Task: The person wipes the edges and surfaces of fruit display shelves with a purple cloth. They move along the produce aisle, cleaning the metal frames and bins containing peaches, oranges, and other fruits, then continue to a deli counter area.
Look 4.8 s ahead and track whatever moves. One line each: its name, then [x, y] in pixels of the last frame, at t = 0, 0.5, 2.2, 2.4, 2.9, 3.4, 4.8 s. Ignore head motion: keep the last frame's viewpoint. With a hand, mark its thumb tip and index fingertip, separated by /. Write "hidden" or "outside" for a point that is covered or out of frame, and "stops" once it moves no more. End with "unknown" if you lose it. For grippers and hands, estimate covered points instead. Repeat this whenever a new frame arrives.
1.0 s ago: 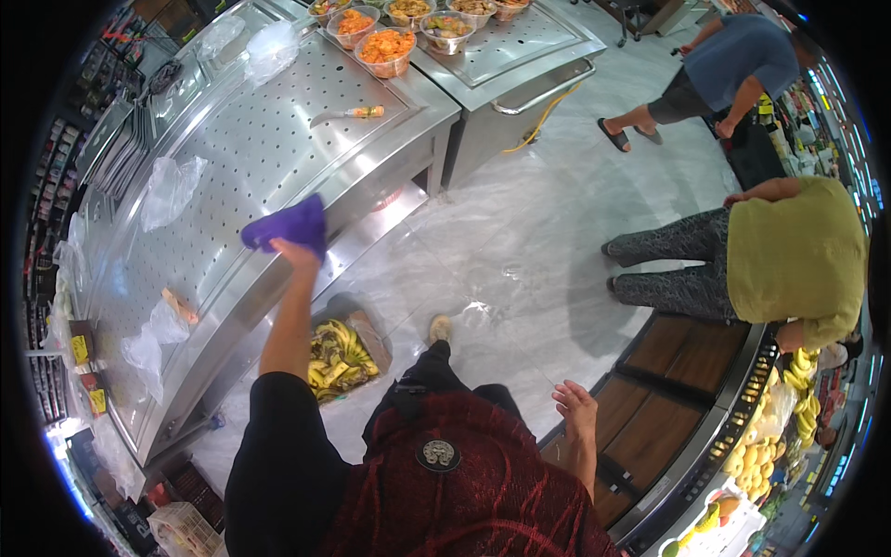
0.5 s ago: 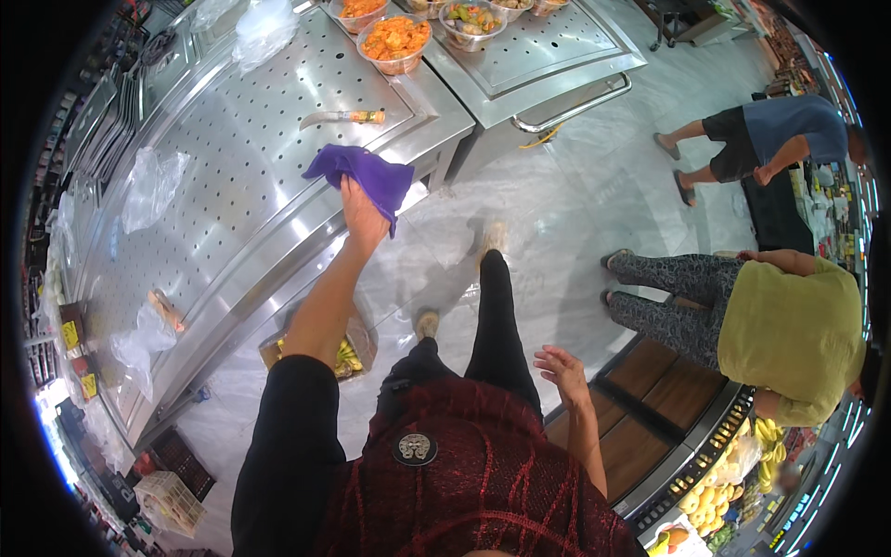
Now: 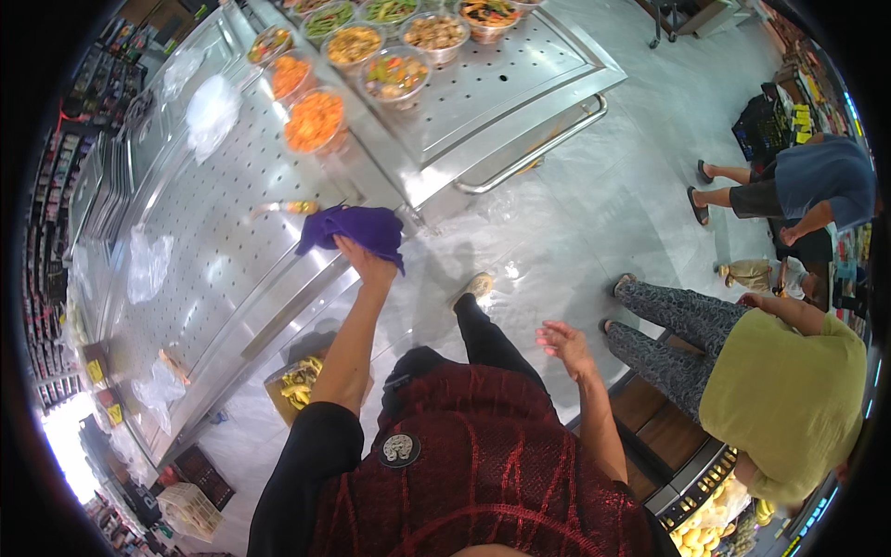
purple cloth: [355, 231] [429, 171] [637, 76] [678, 77] [713, 47] [731, 43] [741, 16]
left hand: [388, 239]/[378, 215] [459, 190]/[455, 165] [624, 57]/[633, 64] [658, 46]/[670, 61] [704, 34]/[703, 38] [720, 37]/[723, 42] [743, 19]/[744, 19]
right hand: [549, 334]/[544, 326] [598, 308]/[591, 304] [711, 117]/[704, 119] [710, 93]/[703, 93] [727, 62]/[723, 61] [731, 33]/[728, 34] [742, 102]/[740, 102]

